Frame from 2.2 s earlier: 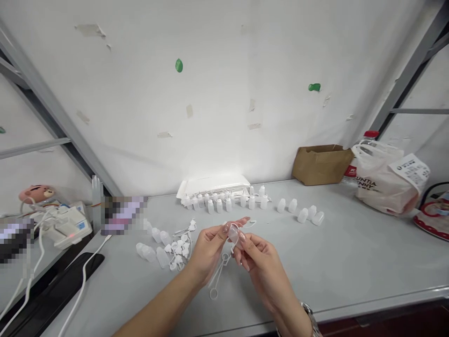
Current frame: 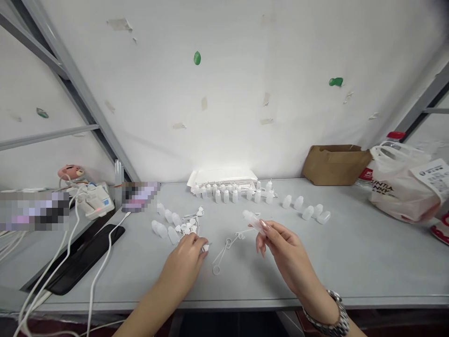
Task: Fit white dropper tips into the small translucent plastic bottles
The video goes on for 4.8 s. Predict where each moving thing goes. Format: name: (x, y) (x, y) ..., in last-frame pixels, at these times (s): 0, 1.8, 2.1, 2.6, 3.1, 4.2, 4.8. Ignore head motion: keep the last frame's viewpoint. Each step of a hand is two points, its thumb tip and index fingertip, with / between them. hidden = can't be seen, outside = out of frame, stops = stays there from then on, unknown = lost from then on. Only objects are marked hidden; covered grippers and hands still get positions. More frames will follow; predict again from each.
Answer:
small translucent plastic bottle: (253, 221) (357, 278) (227, 244) (231, 256) (233, 249) stops
white dropper tip: (206, 248) (213, 233) (207, 236) (214, 244) stops
left hand: (202, 249)/(209, 244) (214, 233)/(213, 229) (202, 230)/(202, 229) (213, 241)/(213, 240) (217, 240)/(217, 237) stops
right hand: (263, 222)/(254, 230) (305, 268)/(267, 269) (231, 253)/(230, 248) (234, 267)/(231, 254) (239, 238)/(231, 255) (241, 235)/(229, 270) (234, 248)/(234, 260)

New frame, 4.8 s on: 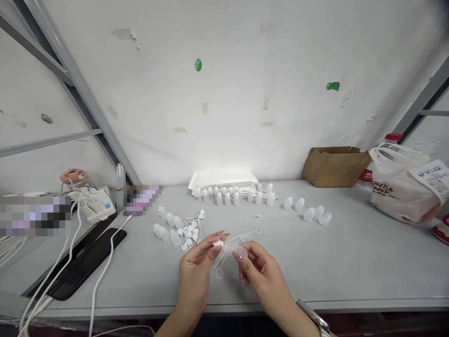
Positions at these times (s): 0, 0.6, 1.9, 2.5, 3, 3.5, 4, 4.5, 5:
small translucent plastic bottle: (237, 252) (235, 251) (245, 236) (247, 244) (245, 255) (243, 255) stops
white dropper tip: (219, 244) (220, 243) (233, 228) (233, 241) (229, 251) stops
left hand: (219, 245)/(220, 240) (220, 239)/(222, 237) (224, 240)/(235, 243) (218, 237)/(225, 232) (216, 243)/(218, 239) (216, 242)/(220, 240) (216, 240)/(218, 239) (217, 241)/(219, 239) (226, 245)/(224, 241)
right hand: (236, 250)/(236, 263) (239, 241)/(237, 270) (247, 235)/(243, 242) (252, 250)/(246, 241) (252, 263)/(244, 250) (250, 264)/(242, 250) (249, 261)/(242, 248) (249, 261)/(242, 248) (247, 255)/(239, 247)

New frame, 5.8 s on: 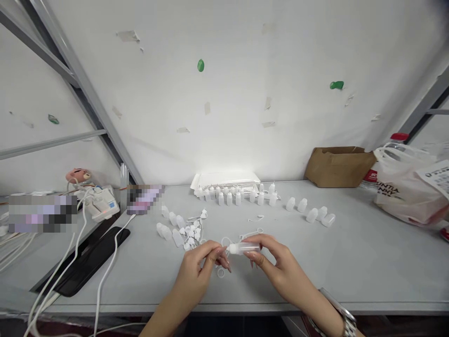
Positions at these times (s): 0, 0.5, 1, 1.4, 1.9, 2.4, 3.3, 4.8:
small translucent plastic bottle: (246, 248) (252, 208) (244, 198) stops
small translucent plastic bottle: (312, 215) (312, 215) (312, 215) (312, 215) (312, 213) (267, 236) (258, 233) (237, 263)
white dropper tip: (232, 249) (248, 203) (244, 192) stops
left hand: (220, 246)/(227, 260) (216, 245)/(218, 247) (192, 234)/(192, 242) (190, 238)/(190, 239) (185, 245)/(188, 237) (184, 247)/(186, 242) (191, 244)/(196, 250) (226, 259)/(228, 253)
right hand: (249, 251)/(243, 246) (249, 216)/(253, 218) (244, 203)/(247, 209) (270, 204)/(274, 199) (305, 213)/(310, 215) (269, 239)/(269, 243) (256, 236)/(268, 244) (242, 270)/(233, 257)

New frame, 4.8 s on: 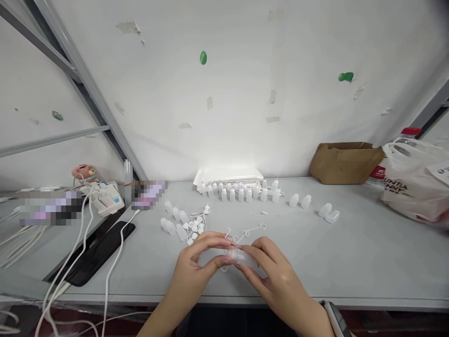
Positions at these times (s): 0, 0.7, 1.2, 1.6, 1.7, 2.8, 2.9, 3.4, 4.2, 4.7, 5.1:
small translucent plastic bottle: (242, 257) (246, 255) (244, 264) (242, 263) (241, 260) (238, 256) (238, 259) (237, 255) (237, 261) (241, 258) (240, 267)
left hand: (230, 254)/(231, 248) (234, 253)/(236, 248) (235, 254)/(234, 243) (231, 250)/(228, 240) (227, 247)/(226, 239) (229, 244)/(229, 240) (227, 243)/(228, 240) (220, 236)/(231, 237) (227, 242)/(234, 242) (229, 242)/(235, 240) (232, 249)/(244, 250)
right hand: (245, 264)/(237, 251) (250, 262)/(242, 244) (245, 268)/(239, 250) (242, 271)/(239, 250) (243, 271)/(240, 250) (235, 260)/(233, 253) (237, 265)/(234, 252) (243, 265)/(239, 251) (234, 264)/(234, 267) (240, 262)/(236, 258) (241, 276)/(236, 263)

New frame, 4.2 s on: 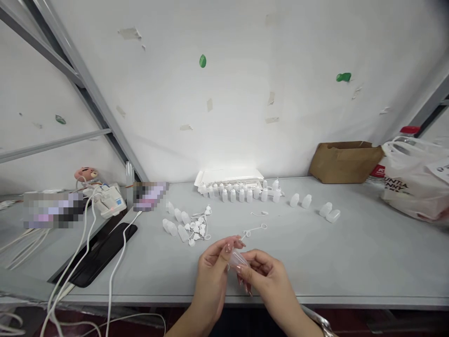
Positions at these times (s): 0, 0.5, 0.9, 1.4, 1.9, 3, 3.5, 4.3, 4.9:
thin white plastic strap with ring: hidden hidden hidden hidden hidden (220, 268) (229, 257) (242, 239) (246, 243)
left hand: (228, 242)/(236, 242) (230, 242)/(236, 240) (233, 248)/(245, 249) (225, 242)/(236, 243) (231, 247)/(243, 247) (218, 236)/(240, 241) (226, 242)/(241, 246) (226, 238)/(239, 239) (232, 244)/(246, 243)
right hand: (235, 263)/(235, 267) (242, 261)/(237, 257) (243, 275)/(237, 263) (237, 271)/(235, 256) (246, 251)/(246, 274) (243, 247)/(235, 274) (236, 266)/(232, 272) (237, 260)/(230, 267) (240, 262)/(234, 263)

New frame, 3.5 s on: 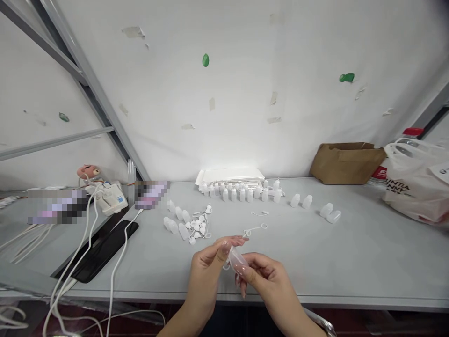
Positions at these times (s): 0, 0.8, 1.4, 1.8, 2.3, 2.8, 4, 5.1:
small translucent plastic bottle: (238, 260) (235, 255) (242, 254) (236, 257) (251, 240) (248, 242) (238, 254) (244, 249)
white dropper tip: hidden hidden hidden hidden hidden (194, 234) (221, 243) (227, 242)
thin white plastic strap with ring: (230, 254) (243, 238) (246, 241) (244, 241) (253, 226) (253, 226) (235, 235) (238, 229)
left hand: (227, 240)/(241, 244) (227, 236)/(239, 238) (233, 242)/(247, 242) (228, 240)/(240, 240) (176, 221)/(170, 214) (192, 236)/(193, 238) (215, 233)/(215, 239) (227, 239)/(224, 238)
right hand: (237, 264)/(233, 269) (238, 257)/(230, 265) (241, 260)/(234, 261) (236, 264)/(233, 258) (250, 248)/(250, 246) (249, 250)/(247, 248) (240, 262)/(236, 253) (249, 255)/(241, 256)

